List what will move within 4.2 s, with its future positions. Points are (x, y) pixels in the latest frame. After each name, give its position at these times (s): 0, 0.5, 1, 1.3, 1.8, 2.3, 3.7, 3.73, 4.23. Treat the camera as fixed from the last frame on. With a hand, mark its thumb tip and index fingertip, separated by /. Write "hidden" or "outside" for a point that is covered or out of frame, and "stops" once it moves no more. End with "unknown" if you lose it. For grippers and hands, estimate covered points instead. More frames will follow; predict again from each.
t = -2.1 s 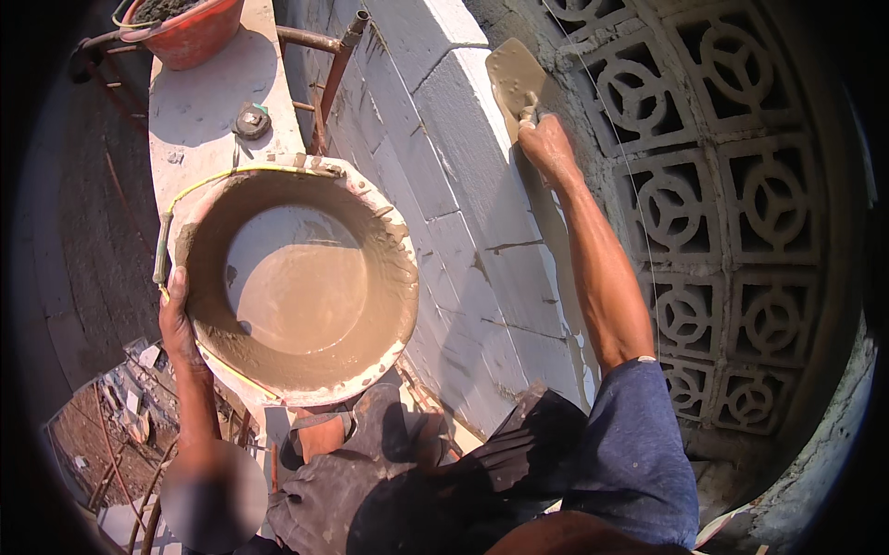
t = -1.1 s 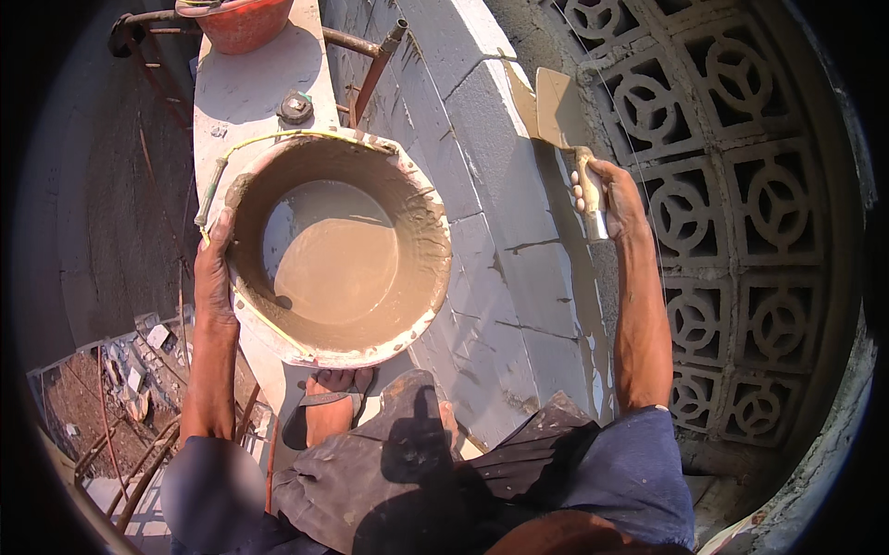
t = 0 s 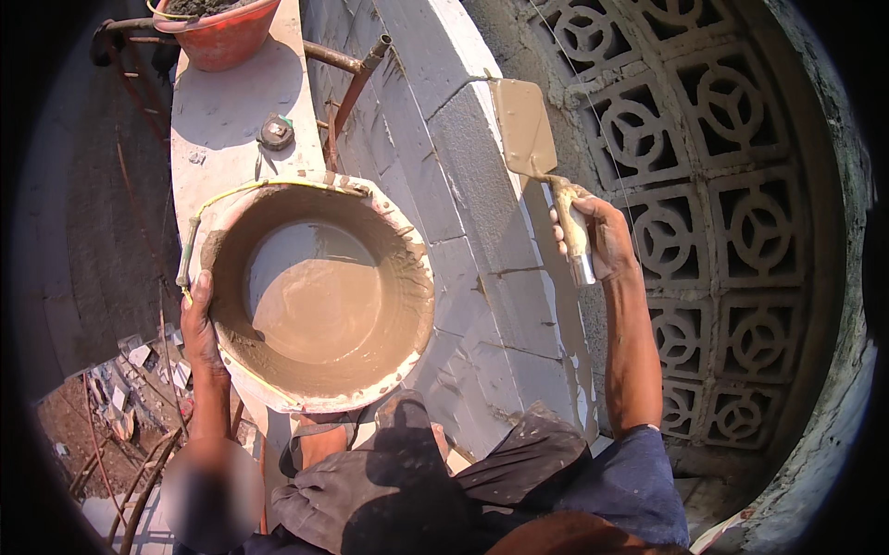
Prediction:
square-bladed trowel: (538, 160) (507, 60) (476, 16) (494, 44) (382, 259) (393, 321) outside outside (391, 266)
left hand: (201, 273)/(213, 261) (202, 290)/(207, 278) (205, 301)/(209, 288) (201, 291)/(207, 281) (203, 256)/(231, 240) (198, 254)/(224, 244) (216, 305)/(209, 293) (219, 305)/(209, 292) (215, 267)/(236, 255)
right hand: (575, 198)/(554, 189) (501, 84)/(507, 87) (469, 42)/(473, 44) (483, 80)/(493, 74) (450, 315)/(442, 276) (476, 337)/(447, 339) (452, 28)/(458, 24) (452, 30)/(458, 26) (471, 334)/(452, 288)

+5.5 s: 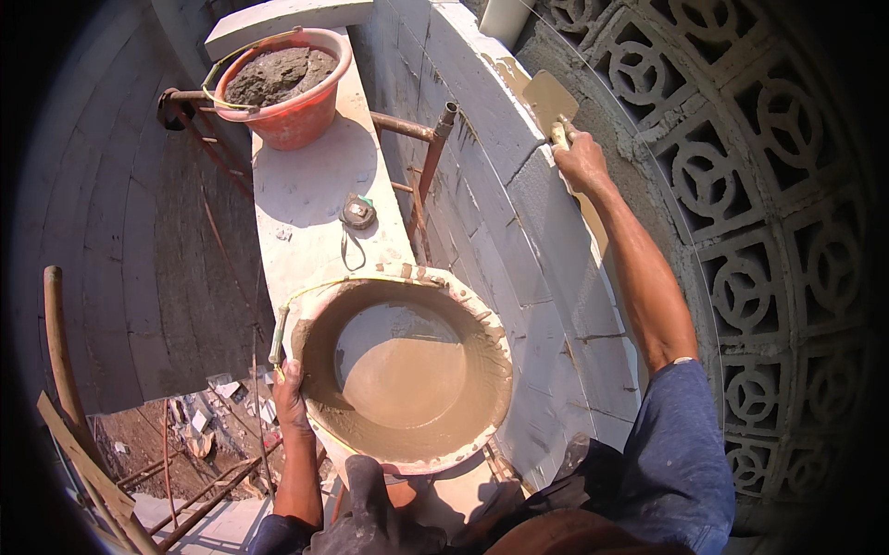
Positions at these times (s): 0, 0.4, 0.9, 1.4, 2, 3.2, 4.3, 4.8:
pale mortar bucket with yellow handle: (400, 369) (405, 380) (405, 381) (401, 341) (345, 281) (368, 331) stops
square-bladed trowel: (554, 111) (511, 54) (527, 56) (494, 143) (404, 315) (410, 355) stops
left hand: (287, 360)/(297, 349) (299, 375)/(296, 370) (295, 370)/(296, 360) (312, 288)/(310, 274) (247, 285)/(242, 282) (562, 506)/(572, 476) outside/(469, 498) outside
right hand: (561, 152)/(563, 135) (511, 89)/(515, 75) (532, 87)/(538, 75) (556, 246)/(553, 195) (505, 338)/(475, 313) (602, 504)/(591, 522) outside outside

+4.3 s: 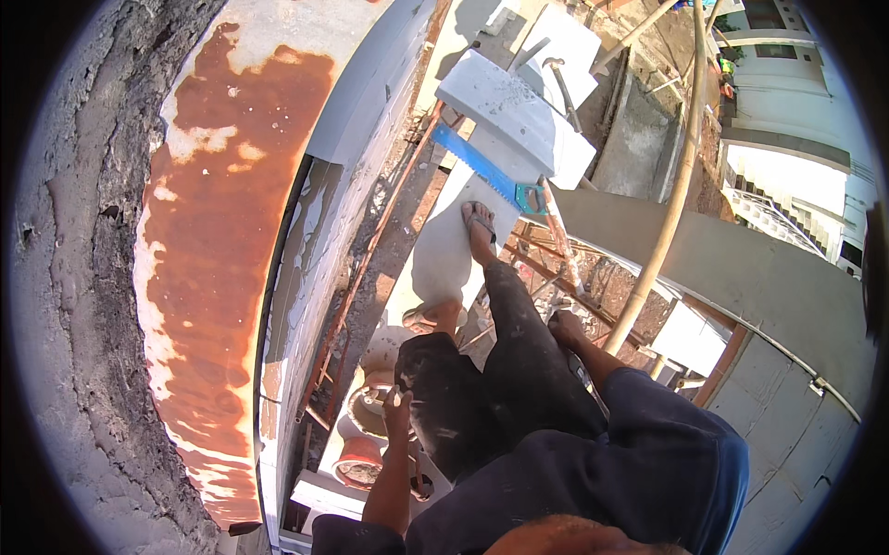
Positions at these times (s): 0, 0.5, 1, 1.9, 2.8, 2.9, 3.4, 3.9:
white lightweight concrete block: (514, 114) (514, 114) (514, 114) (518, 142) (536, 204) (530, 214) (462, 262) (433, 304)
left hand: (410, 393)/(396, 386) (422, 284)/(394, 278) (444, 126)/(427, 132) (446, 71)/(437, 77) (389, 244)/(392, 252) (393, 266)/(397, 271) (409, 340)/(415, 329) (418, 357)/(423, 343)
right hand: (545, 323)/(552, 319) (569, 252)/(571, 259) (591, 188)/(584, 199) (596, 183)/(586, 186) (657, 157)/(635, 171) (650, 148)/(629, 160) (519, 122)/(525, 129) (395, 221)/(416, 214)

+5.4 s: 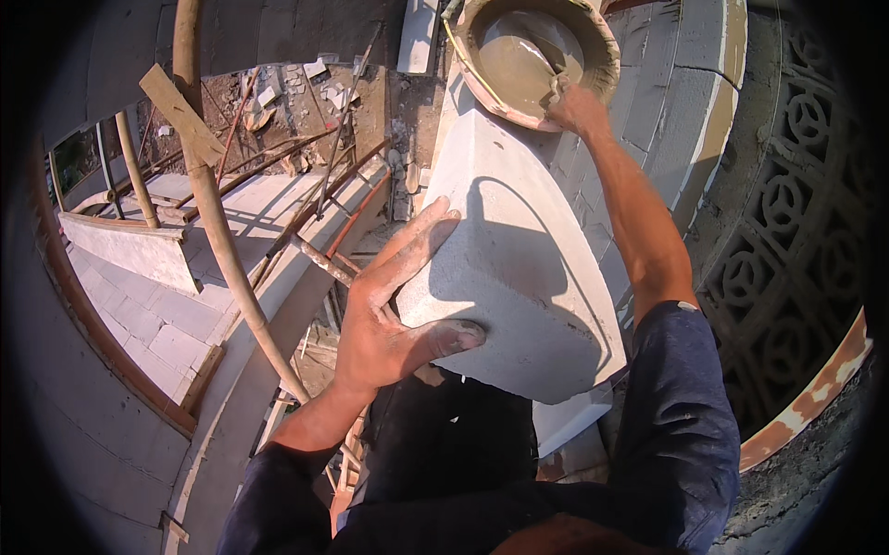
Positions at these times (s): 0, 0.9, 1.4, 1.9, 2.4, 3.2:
square-bladed trowel: (554, 69) (673, 368) (579, 360) (463, 279) (710, 200) (688, 227)
white lightweight concrete block: (507, 264) (513, 325) (500, 288) (520, 293) stops
left hand: (484, 348)/(457, 224) (431, 320)/(408, 230) (414, 280)/(405, 220) (364, 243)/(387, 205) (362, 305)/(362, 282) (403, 304)/(403, 281)
right hand: (558, 103)/(564, 90) (643, 453)/(673, 406) (577, 402)/(606, 385) (450, 322)/(468, 311) (678, 273)/(696, 238) (716, 300)/(691, 256)

